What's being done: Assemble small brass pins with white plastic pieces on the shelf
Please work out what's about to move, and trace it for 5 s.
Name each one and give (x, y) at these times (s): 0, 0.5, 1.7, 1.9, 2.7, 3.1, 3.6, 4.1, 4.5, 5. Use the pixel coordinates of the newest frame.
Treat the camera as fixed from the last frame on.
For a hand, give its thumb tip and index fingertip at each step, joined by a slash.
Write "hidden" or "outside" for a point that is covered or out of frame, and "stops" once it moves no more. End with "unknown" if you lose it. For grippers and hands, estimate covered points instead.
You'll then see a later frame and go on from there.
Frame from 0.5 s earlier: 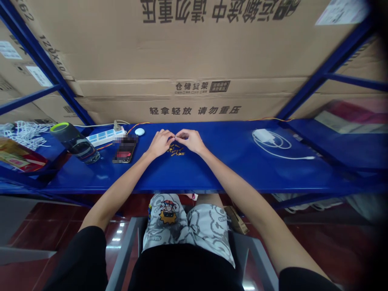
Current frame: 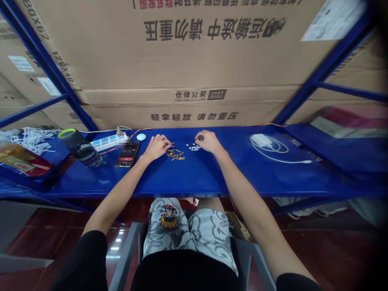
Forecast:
small white plastic piece: hidden hidden (166, 150) (165, 149) (175, 144) (177, 142) (190, 143) hidden hidden hidden
left hand: (170, 146)/(170, 146) (164, 152)/(163, 151) (164, 153)/(165, 154) (162, 153)/(164, 154) (176, 147)/(175, 144) (176, 145)/(175, 143) (165, 152)/(165, 150) (165, 149)/(162, 148) (166, 149)/(164, 149) (165, 150)/(165, 151)
right hand: (198, 141)/(195, 141) (194, 141)/(190, 142) (173, 152)/(170, 150) (176, 149)/(172, 148) (175, 145)/(175, 145) (176, 145)/(176, 142) (194, 142)/(190, 143) (193, 140)/(188, 141) (189, 142)/(184, 144) (183, 146)/(178, 147)

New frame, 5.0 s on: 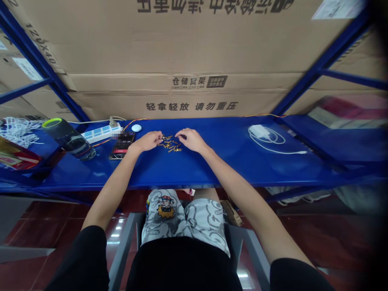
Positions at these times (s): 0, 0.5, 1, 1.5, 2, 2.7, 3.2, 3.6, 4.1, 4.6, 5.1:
small white plastic piece: (162, 137) (167, 135) (172, 134) (172, 134) (172, 134) (187, 133) hidden hidden hidden hidden hidden
small white plastic piece: hidden hidden hidden hidden hidden hidden (161, 135) (163, 136) (164, 135) (163, 135) (168, 131)
left hand: (161, 141)/(161, 142) (166, 137)/(166, 139) (171, 136)/(170, 136) (171, 136)/(171, 140) (171, 135)/(171, 139) (160, 139)/(159, 142) (159, 136)/(159, 136) (163, 136)/(163, 136) (163, 138)/(164, 137) (163, 137)/(161, 137) (172, 134)/(168, 136)
right hand: (179, 136)/(174, 138) (173, 139)/(168, 134) (174, 134)/(172, 130) (174, 134)/(171, 133) (172, 135)/(172, 134) (187, 131)/(188, 135) (179, 134)/(177, 136) (179, 134)/(176, 135) (179, 134)/(176, 135) (179, 135)/(176, 136) (171, 138)/(168, 131)

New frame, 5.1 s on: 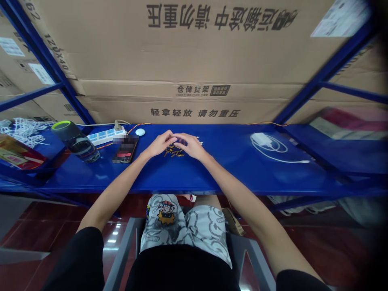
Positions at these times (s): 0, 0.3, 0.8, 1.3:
right hand: (175, 143)/(172, 136) (176, 140)/(175, 138) (177, 141)/(177, 137) (178, 142)/(180, 140)

